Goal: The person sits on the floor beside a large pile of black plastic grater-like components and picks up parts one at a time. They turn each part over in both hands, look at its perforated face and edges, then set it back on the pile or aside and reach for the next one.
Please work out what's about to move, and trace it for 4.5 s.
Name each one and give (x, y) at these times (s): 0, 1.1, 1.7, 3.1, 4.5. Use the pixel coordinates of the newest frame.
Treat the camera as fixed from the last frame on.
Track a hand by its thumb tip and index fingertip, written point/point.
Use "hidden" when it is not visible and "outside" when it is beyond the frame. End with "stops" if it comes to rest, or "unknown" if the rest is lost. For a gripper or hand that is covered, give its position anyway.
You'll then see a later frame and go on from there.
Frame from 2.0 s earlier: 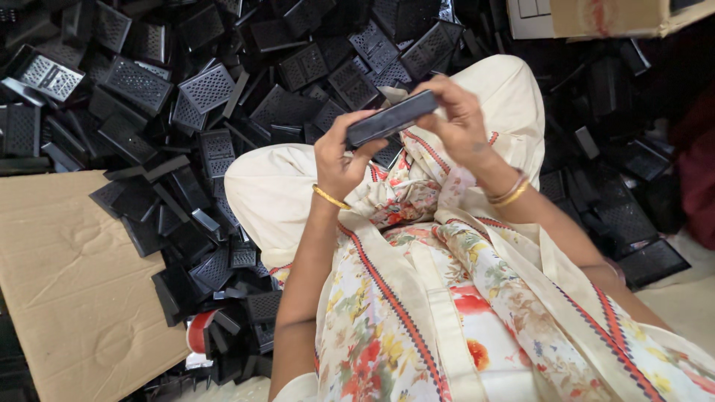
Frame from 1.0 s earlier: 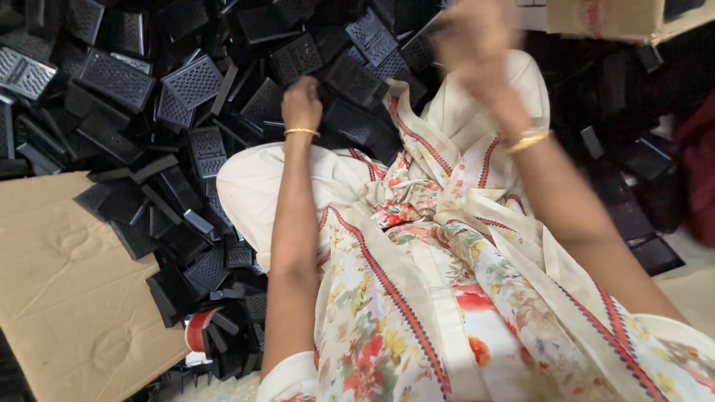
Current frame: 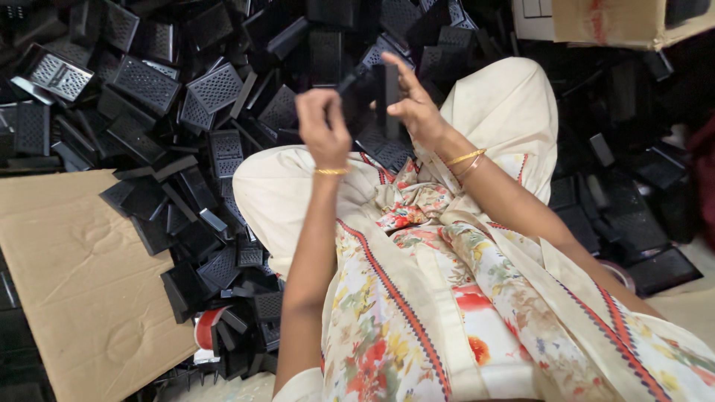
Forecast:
black perforated grater plate: (349, 89) (383, 122) (377, 121) hidden hidden
black plastic grater tray: (387, 100) (406, 104) (400, 107) hidden hidden
black plastic grater tray: hidden hidden hidden (367, 92) (405, 96)
black perforated grater plate: (279, 109) (279, 109) (279, 109) (279, 109) (291, 98)
left hand: (333, 101)/(331, 95) (401, 149)/(387, 112) (393, 155)/(384, 118) (258, 103)/(245, 84) (309, 104)/(278, 65)
right hand: (393, 113)/(388, 55) (413, 143)/(417, 89) (401, 148)/(409, 100) (514, 17)/outside (407, 109)/(419, 55)

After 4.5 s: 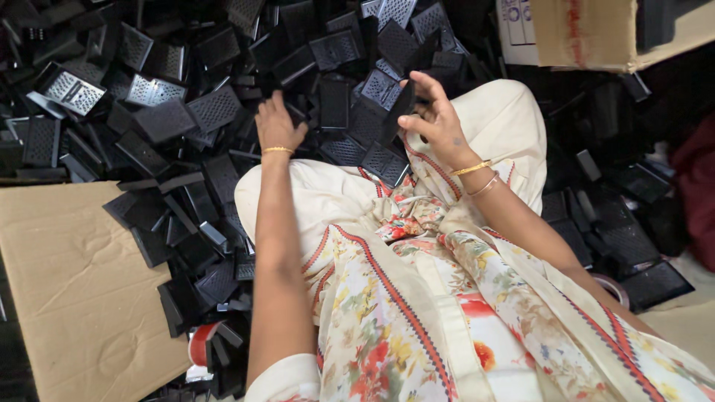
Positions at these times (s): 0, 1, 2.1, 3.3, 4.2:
black perforated grater plate: (290, 112) (371, 122) hidden hidden hidden
black perforated grater plate: (334, 103) (334, 103) (332, 97) (376, 105) (390, 126)
left hand: (308, 121)/(279, 85) (380, 151)/(364, 118) (321, 107)/(316, 109) (353, 120)/(351, 116) (406, 156)/(388, 119)
right hand: (401, 124)/(412, 74) (412, 106)/(397, 82) (626, 9)/outside (435, 97)/(412, 95) (418, 130)/(405, 97)

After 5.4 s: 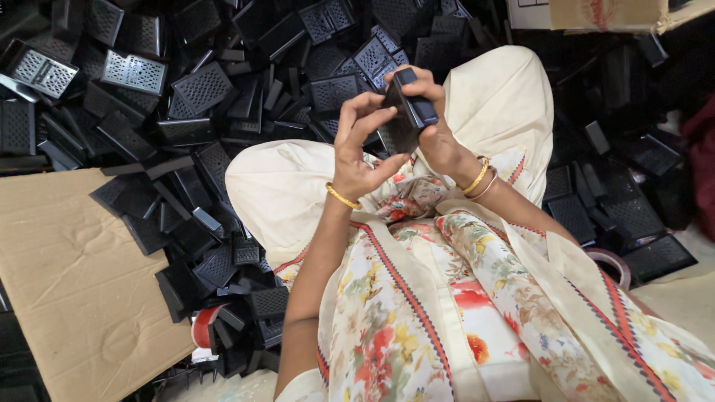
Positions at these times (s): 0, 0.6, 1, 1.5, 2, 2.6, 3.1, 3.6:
black perforated grater plate: (400, 114) (400, 106) (410, 98) hidden hidden hidden hidden hidden
black perforated grater plate: (334, 93) (334, 93) (334, 93) (334, 93) (353, 82) (357, 83) (373, 71) (361, 104)
black plastic grater tray: hidden hidden hidden hidden hidden (416, 103) (408, 109) (403, 121)
left hand: (409, 156)/(393, 112) (414, 147)/(400, 107) (396, 123)/(391, 96) (334, 91)/(328, 73) (364, 109)/(345, 59) (366, 99)/(343, 58) (361, 105)/(359, 102) (396, 123)/(370, 112)
right hand: (431, 133)/(405, 88) (433, 121)/(413, 76) (447, 70)/(411, 70) unknown

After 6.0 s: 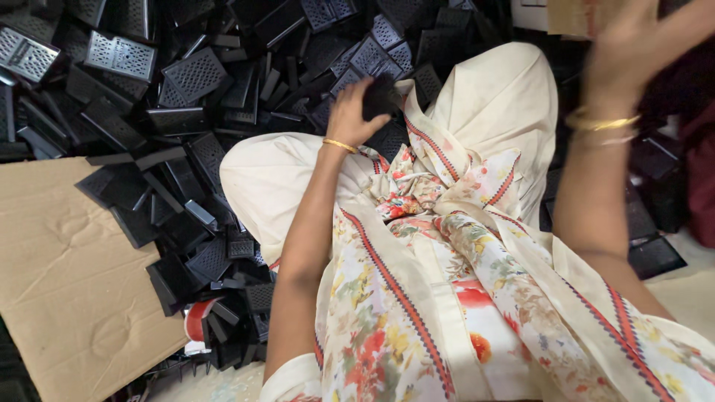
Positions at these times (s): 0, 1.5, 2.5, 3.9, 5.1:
black perforated grater plate: (380, 98) (376, 111) (388, 110) hidden hidden
black plastic grater tray: hidden (391, 135) (407, 104) hidden hidden
left hand: (386, 122)/(374, 79) (374, 112)/(367, 96) (405, 144)/(394, 110) (299, 52)/(294, 6) (367, 126)/(350, 86)

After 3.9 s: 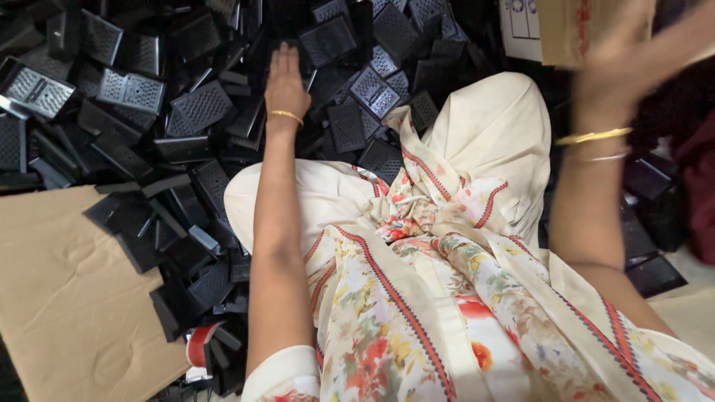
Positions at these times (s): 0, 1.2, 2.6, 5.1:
left hand: (299, 83)/(294, 42) (364, 156)/(347, 119) (314, 142)/(301, 127) (318, 144)/(311, 132)
right hand: (630, 2)/outside (373, 153)/(363, 86) outside (588, 289)/(637, 253)

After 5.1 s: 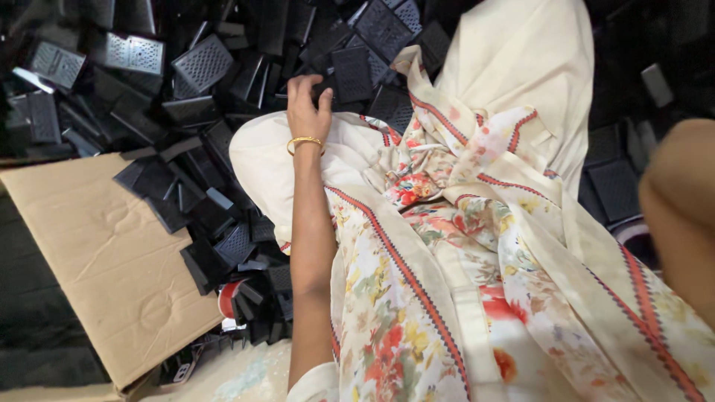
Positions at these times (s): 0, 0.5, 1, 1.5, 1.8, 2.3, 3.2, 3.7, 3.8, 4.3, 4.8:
black perforated grater plate: hidden hidden (325, 39) (271, 58) (283, 63) (375, 77) (376, 73) (374, 77) (371, 75) (364, 84) (366, 82)
black plastic grater tray: hidden hidden hidden (378, 19) (382, 59) (395, 65) (400, 58) (396, 62) (394, 61) (388, 69) (389, 65)
left hand: (329, 92)/(320, 79) (355, 61)/(338, 45) (341, 49)/(328, 34) (240, 90)/(249, 44) (264, 90)/(277, 43) (401, 102)/(387, 55) (401, 108)/(383, 57) (398, 118)/(381, 62) (396, 118)/(378, 63) (388, 126)/(369, 70) (392, 123)/(374, 67)
right hand: (616, 195)/(690, 132) (450, 81)/(474, 26) (394, 55)/(410, 33) (386, 46)/(396, 7) (410, 73)/(405, 22) (413, 74)/(410, 15) (409, 87)/(413, 18) (402, 95)/(409, 24) (401, 96)/(408, 22) (395, 104)/(396, 21) (397, 98)/(397, 20)

